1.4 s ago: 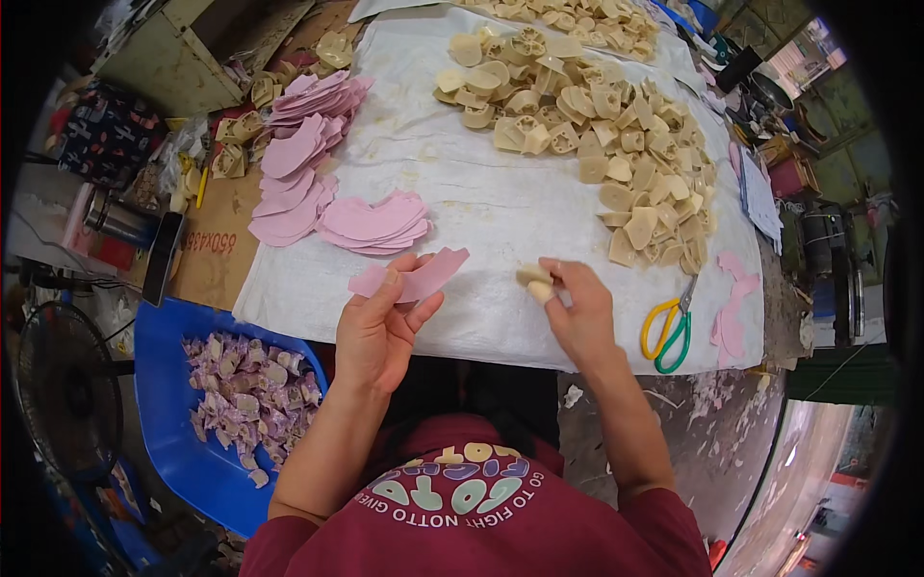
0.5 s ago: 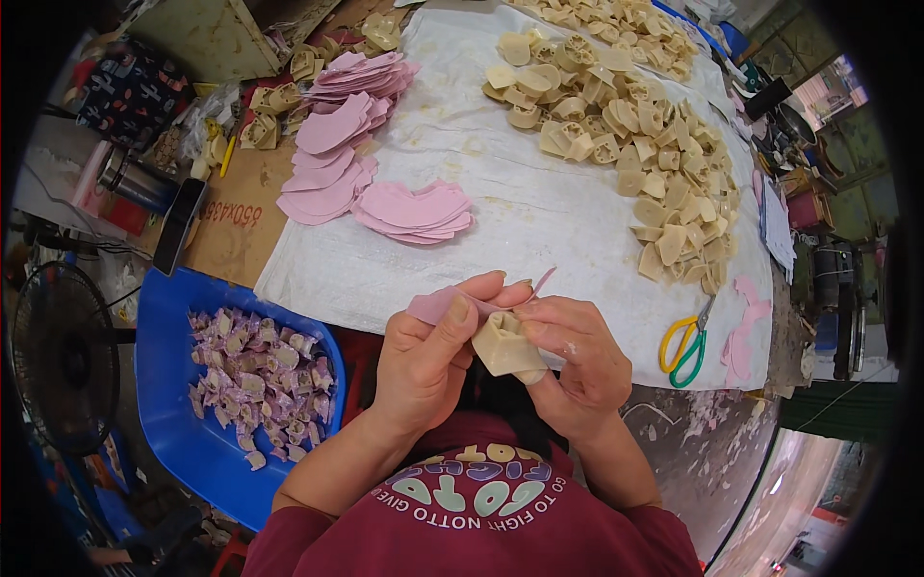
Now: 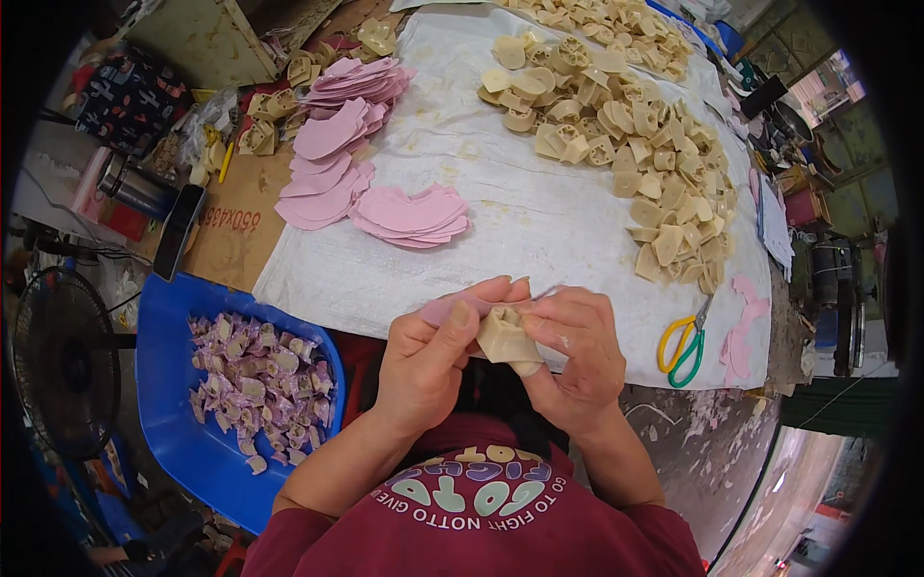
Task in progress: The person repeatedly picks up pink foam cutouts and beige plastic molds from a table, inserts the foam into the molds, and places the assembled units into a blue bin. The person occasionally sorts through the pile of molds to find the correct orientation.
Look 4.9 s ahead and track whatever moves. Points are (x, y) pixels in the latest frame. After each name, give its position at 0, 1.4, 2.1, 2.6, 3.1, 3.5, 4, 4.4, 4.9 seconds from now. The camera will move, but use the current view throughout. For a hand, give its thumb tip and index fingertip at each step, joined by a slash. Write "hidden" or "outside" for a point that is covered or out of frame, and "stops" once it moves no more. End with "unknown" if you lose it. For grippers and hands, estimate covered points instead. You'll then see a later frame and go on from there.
pink curved cutout: (469, 303) (477, 349) (475, 347) (511, 310) (528, 329) (517, 320) (498, 314) (485, 309) (481, 302)
beige plastic mold: (504, 336) (499, 333) (502, 319) (482, 327) (508, 342) (505, 310) (501, 324) (498, 334) (500, 309)
left hand: (470, 308)/(504, 282) (489, 329)/(508, 287) (484, 308)/(487, 305) (466, 351)/(465, 334) (489, 360)/(495, 353) (493, 328)/(497, 323) (499, 316)/(504, 306) (501, 324)/(492, 316) (486, 320)/(488, 308)
right hand: (515, 343)/(531, 324) (511, 339)/(510, 322) (494, 334)/(498, 320) (516, 364)/(554, 279) (549, 345)/(525, 325) (519, 338)/(517, 300) (510, 326)/(513, 308) (514, 325)/(510, 309) (517, 317)/(509, 310)

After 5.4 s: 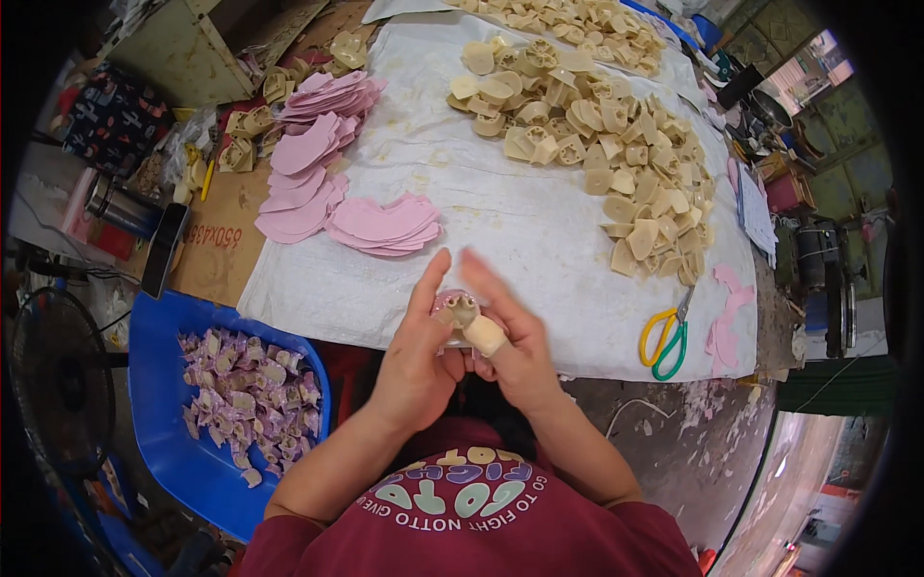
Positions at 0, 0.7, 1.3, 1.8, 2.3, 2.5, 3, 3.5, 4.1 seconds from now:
pink curved cutout: (448, 300) (451, 301) (461, 320) (462, 326) (445, 357) (462, 328) (481, 294) (476, 281) (468, 272)
beige plastic mold: (459, 312) (449, 313) (466, 329) (457, 337) (456, 358) (462, 344) (479, 311) (476, 297) (468, 288)
left hand: (439, 302)/(444, 256) (439, 283)/(437, 240) (458, 342)/(430, 246) (454, 355)/(472, 282) (436, 373)/(455, 326) (457, 363)/(461, 316) (494, 323)/(477, 285) (496, 310)/(467, 286) (460, 300)/(450, 241)
right hand: (476, 322)/(468, 270) (448, 332)/(441, 279) (473, 334)/(453, 290) (505, 307)/(479, 298) (469, 346)/(454, 333) (485, 333)/(466, 319) (504, 293)/(486, 275) (505, 281)/(485, 262) (510, 286)/(498, 255)

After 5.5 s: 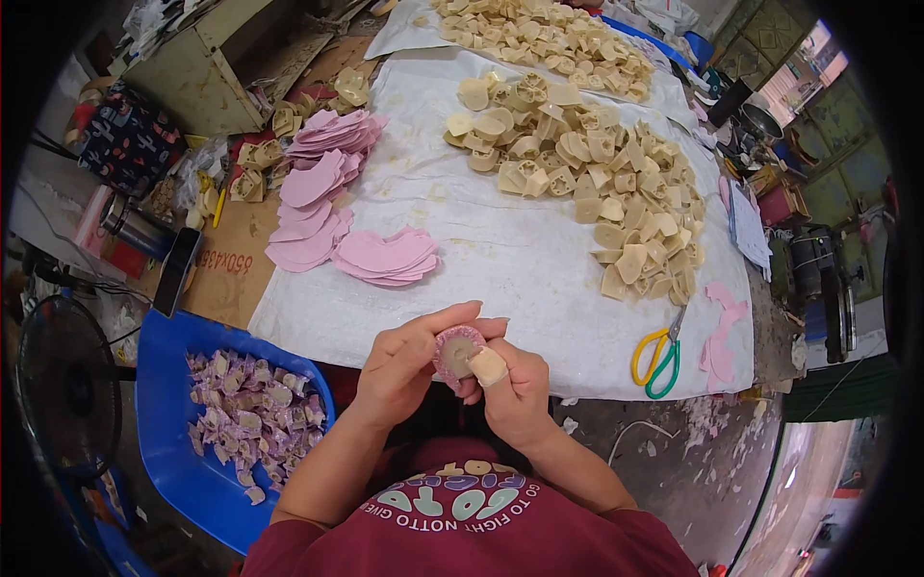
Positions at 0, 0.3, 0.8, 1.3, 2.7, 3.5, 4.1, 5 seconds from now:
pink curved cutout: hidden hidden (382, 250) (368, 249) (427, 298) (481, 222) (448, 258) (433, 321)
beige plastic mold: hidden hidden hidden hidden (525, 241) (505, 287) (477, 300) (490, 294)
left hand: (432, 326)/(475, 317) (446, 337)/(465, 300) (250, 365)/(254, 363) (374, 317)/(367, 291) (407, 291)/(428, 282) (457, 215)/(481, 225) (419, 254)/(452, 243) (436, 307)/(469, 296)
right hand: (479, 352)/(459, 361) (477, 340)/(455, 357) (418, 315)/(424, 319) (398, 260)/(397, 256) (538, 269)/(538, 232) (511, 314)/(520, 275) (481, 323)/(480, 278) (497, 302)/(483, 275)

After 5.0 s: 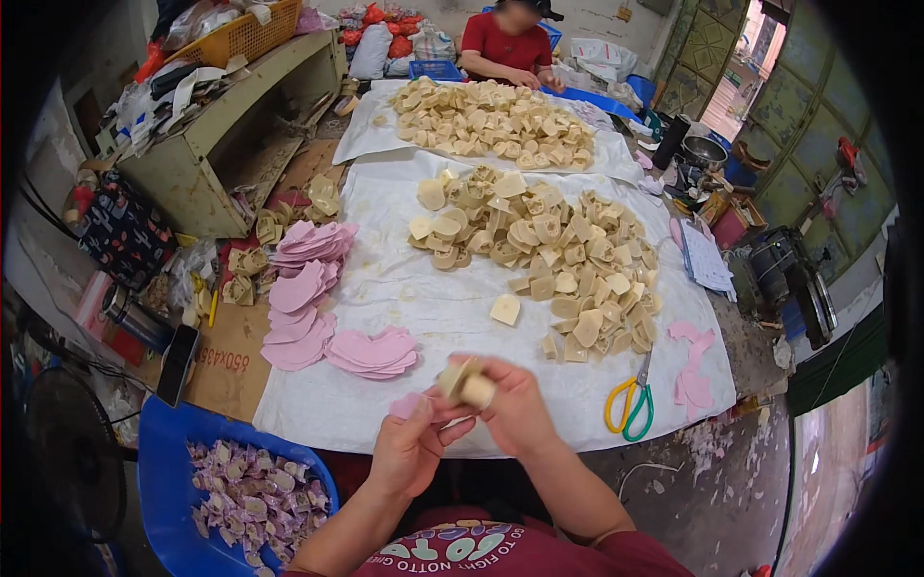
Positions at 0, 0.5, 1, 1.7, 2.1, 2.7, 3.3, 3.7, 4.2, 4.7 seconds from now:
pink curved cutout: (414, 407) (410, 397) (411, 401) (426, 400) (442, 399) (428, 419) (443, 407) (454, 400) (467, 416) (453, 414)
beige plastic mold: (459, 379) (448, 425) (441, 428) (445, 410) (452, 411) (446, 410) (449, 409) (427, 413) (453, 427) (449, 406)
left hand: (416, 395)/(444, 382) (392, 386)/(418, 368) (402, 402)/(429, 375) (414, 402)/(430, 389) (426, 415)/(439, 404) (432, 385)/(444, 365) (432, 406)/(436, 402) (426, 434)/(419, 417) (440, 443)/(442, 432) (441, 418)/(443, 410)
right hand: (466, 386)/(452, 365) (456, 430)/(458, 402) (458, 431)/(452, 412) (464, 422)/(460, 402) (472, 422)/(464, 405) (451, 420)/(452, 402) (451, 424)/(452, 409) (456, 427)/(480, 360) (486, 421)/(465, 406) (462, 423)/(459, 400)

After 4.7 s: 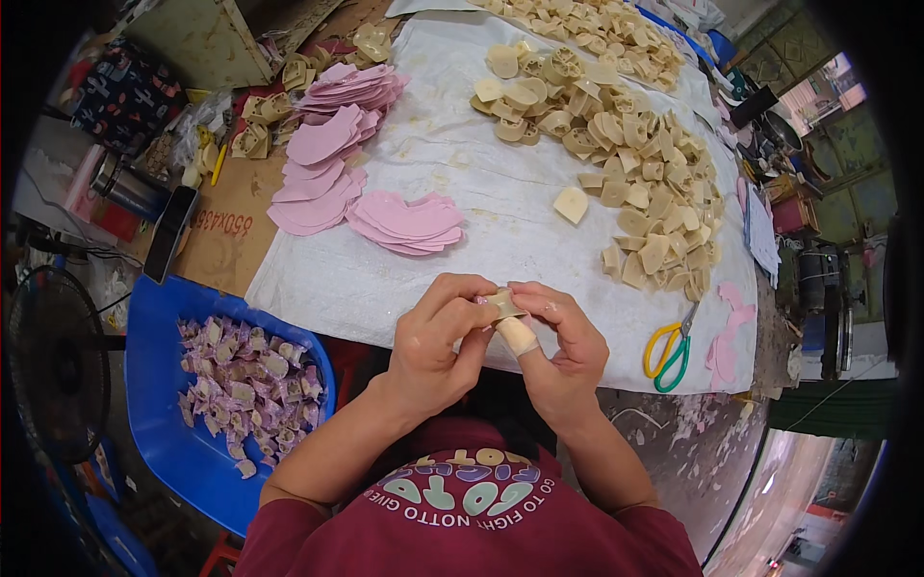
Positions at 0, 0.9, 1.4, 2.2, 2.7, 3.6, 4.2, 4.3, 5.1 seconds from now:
pink curved cutout: (502, 316) (486, 296) (474, 311) (489, 297) (500, 289) (488, 306) (499, 300) (491, 292) (491, 269)
beige plastic mold: (500, 304) (482, 318) (480, 293) (487, 306) (500, 310) (487, 329) (497, 317) (491, 312) (489, 291)
left hand: (485, 318)/(493, 309) (479, 315)/(476, 301) (447, 276)/(482, 261) (475, 275)/(477, 236) (495, 316)/(485, 241) (462, 339)/(505, 273) (490, 337)/(485, 296) (493, 330)/(479, 294) (512, 309)/(470, 283)
right hand: (511, 330)/(515, 299) (503, 313)/(501, 300) (508, 328)/(500, 302) (477, 315)/(471, 268) (494, 331)/(492, 273) (507, 307)/(492, 300) (522, 299)/(507, 286) (512, 292)/(500, 275) (516, 291)/(498, 258)

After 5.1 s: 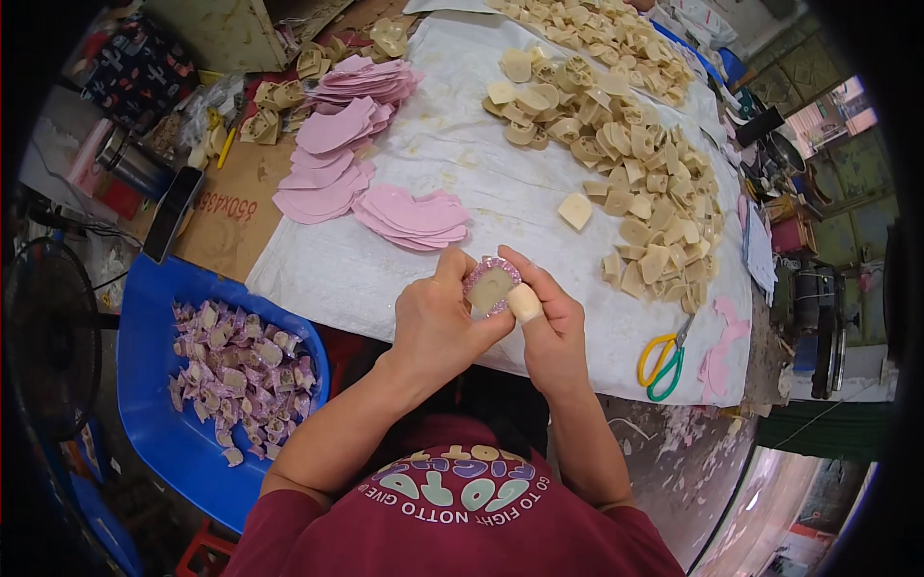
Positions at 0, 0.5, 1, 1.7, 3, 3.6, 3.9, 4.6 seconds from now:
pink curved cutout: (494, 267) (491, 273) (506, 290) (505, 315) hidden hidden hidden hidden
beige plastic mold: (491, 288) (496, 288) (506, 305) (512, 335) hidden hidden hidden hidden
beige plastic mold: (576, 211) (576, 211) (576, 211) (576, 211) (576, 211) (576, 211) (576, 211) (496, 310)
pink curved cutout: hidden hidden hidden (403, 209) (403, 209) (514, 186) (434, 253) (448, 264)
left hand: (512, 307)/(472, 279) (484, 300)/(485, 241) (494, 309)/(506, 271) (502, 346)/(499, 324) (250, 338)/(227, 305) (420, 265)/(412, 232) (412, 232)/(433, 230) (438, 249)/(466, 235)
right hand: (518, 289)/(502, 255) (507, 292)/(480, 307) (524, 304)/(495, 326) (543, 311)/(529, 310) (425, 225)/(425, 206) (519, 212)/(520, 198) (511, 251)/(495, 225) (514, 322)/(521, 292)

